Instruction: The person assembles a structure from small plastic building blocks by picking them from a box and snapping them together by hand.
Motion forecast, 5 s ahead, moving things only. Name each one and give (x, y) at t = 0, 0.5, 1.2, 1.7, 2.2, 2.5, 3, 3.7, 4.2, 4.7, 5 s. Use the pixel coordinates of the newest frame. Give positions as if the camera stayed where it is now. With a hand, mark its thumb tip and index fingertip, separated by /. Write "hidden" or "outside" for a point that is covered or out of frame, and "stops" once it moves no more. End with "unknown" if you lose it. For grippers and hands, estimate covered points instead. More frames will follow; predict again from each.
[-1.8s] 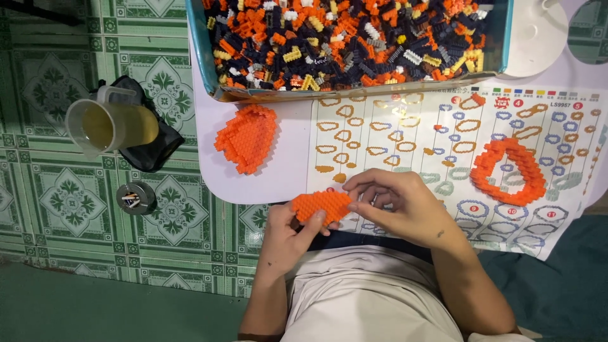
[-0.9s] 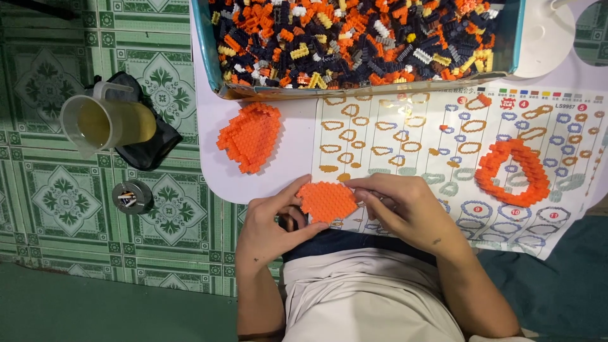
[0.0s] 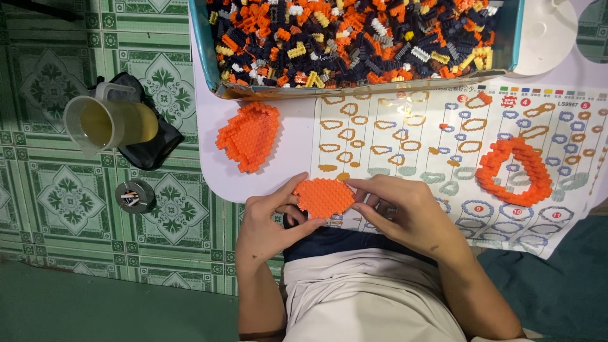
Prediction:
flat orange block assembly: (324, 198) (322, 195) (321, 195) (321, 194) (321, 194) (325, 201) (331, 212) (328, 227) (328, 228) (329, 218) (339, 224)
small orange brick: hidden hidden hidden hidden hidden hidden hidden hidden hidden (360, 218) (368, 201)
left hand: (320, 224)/(306, 173) (318, 220)/(302, 172) (317, 220)/(301, 171) (316, 220)/(300, 171) (316, 221)/(300, 172) (321, 223)/(307, 172) (332, 240)/(322, 182) (341, 233)/(340, 228) (341, 231)/(341, 230) (342, 222)/(335, 233) (348, 234)/(346, 227)
right hand: (361, 203)/(348, 182) (351, 214)/(339, 179) (361, 211)/(347, 181) (364, 222)/(344, 208) (368, 216)/(351, 203) (370, 205)/(357, 187) (363, 217)/(354, 210) (358, 229)/(352, 225) (354, 225)/(349, 226) (355, 216)/(349, 218) (370, 213)/(369, 202)

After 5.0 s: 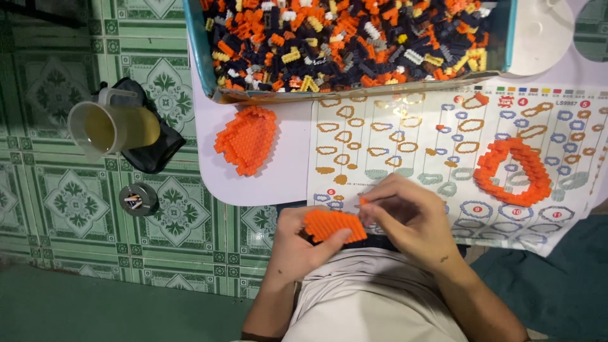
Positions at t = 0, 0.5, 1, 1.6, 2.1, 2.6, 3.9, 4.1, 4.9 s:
flat orange block assembly: (334, 225) (299, 198) (304, 197) (312, 195) (309, 191) (316, 195) stops
small orange brick: (363, 201) (419, 152) (418, 136) stops
left hand: (344, 234)/(342, 228) (313, 219)/(285, 174) (312, 220)/(290, 168) (317, 220)/(295, 165) (308, 215)/(288, 170) (309, 217)/(299, 171) (311, 214)/(301, 167) stops
right hand: (365, 213)/(363, 202) (413, 154)/(419, 143) (345, 197)/(336, 185) (341, 203)/(331, 184) (340, 202)/(330, 188) (337, 206)/(335, 191) (343, 216)/(328, 206) (342, 215)/(329, 206) (334, 210)/(326, 203)

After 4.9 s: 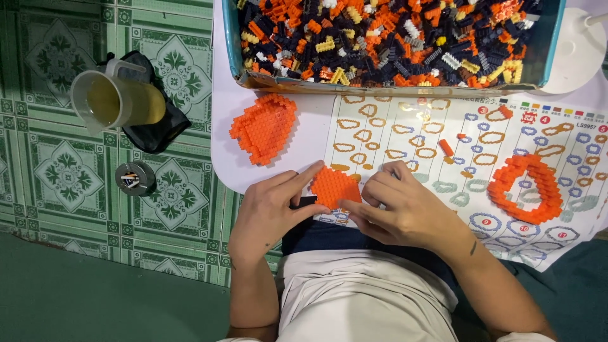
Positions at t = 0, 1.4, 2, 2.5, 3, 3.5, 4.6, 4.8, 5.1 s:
right hand: (351, 210)/(344, 201) (349, 204)/(338, 193) (346, 203)/(332, 184) (342, 201)/(333, 176) (365, 188)/(358, 175) (365, 183)/(356, 176) (361, 180)/(355, 176) stops

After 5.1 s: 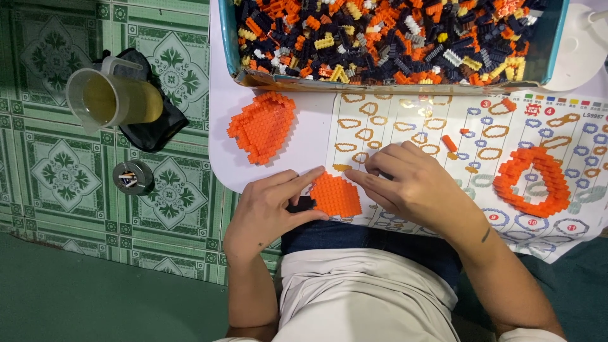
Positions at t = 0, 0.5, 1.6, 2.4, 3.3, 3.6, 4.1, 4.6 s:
right hand: (359, 179)/(353, 174) (360, 177)/(354, 174) (359, 177)/(352, 173) (359, 177)/(351, 173) (358, 177)/(352, 173) (361, 180)/(354, 176) (354, 204)/(348, 181) (346, 215)/(342, 179)

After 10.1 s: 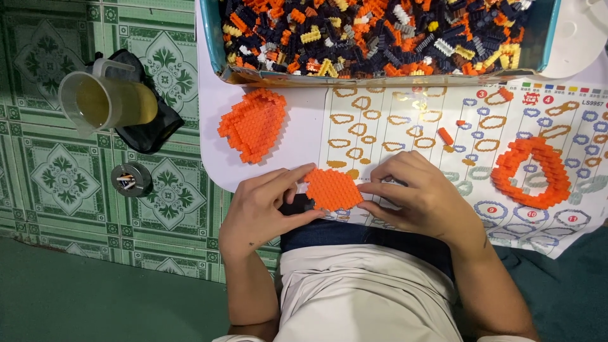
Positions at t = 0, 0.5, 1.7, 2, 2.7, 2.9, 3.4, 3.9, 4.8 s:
flat orange block assembly: (333, 189) (331, 188) (331, 190) (331, 190) (330, 190) (331, 190) (332, 189) (331, 189) (327, 218)
left hand: (318, 214)/(313, 167) (320, 214)/(311, 168) (320, 214)/(311, 170) (321, 214)/(311, 169) (320, 215)/(311, 170) (320, 215)/(311, 170) (322, 214)/(311, 169) (321, 214)/(311, 169) (330, 237)/(305, 200)
right hand: (364, 201)/(360, 189) (363, 196)/(360, 188) (365, 196)/(361, 188) (365, 197)/(360, 188) (365, 197)/(360, 189) (365, 197)/(360, 189) (365, 195)/(361, 189) (366, 194)/(362, 189) (368, 232)/(362, 218)

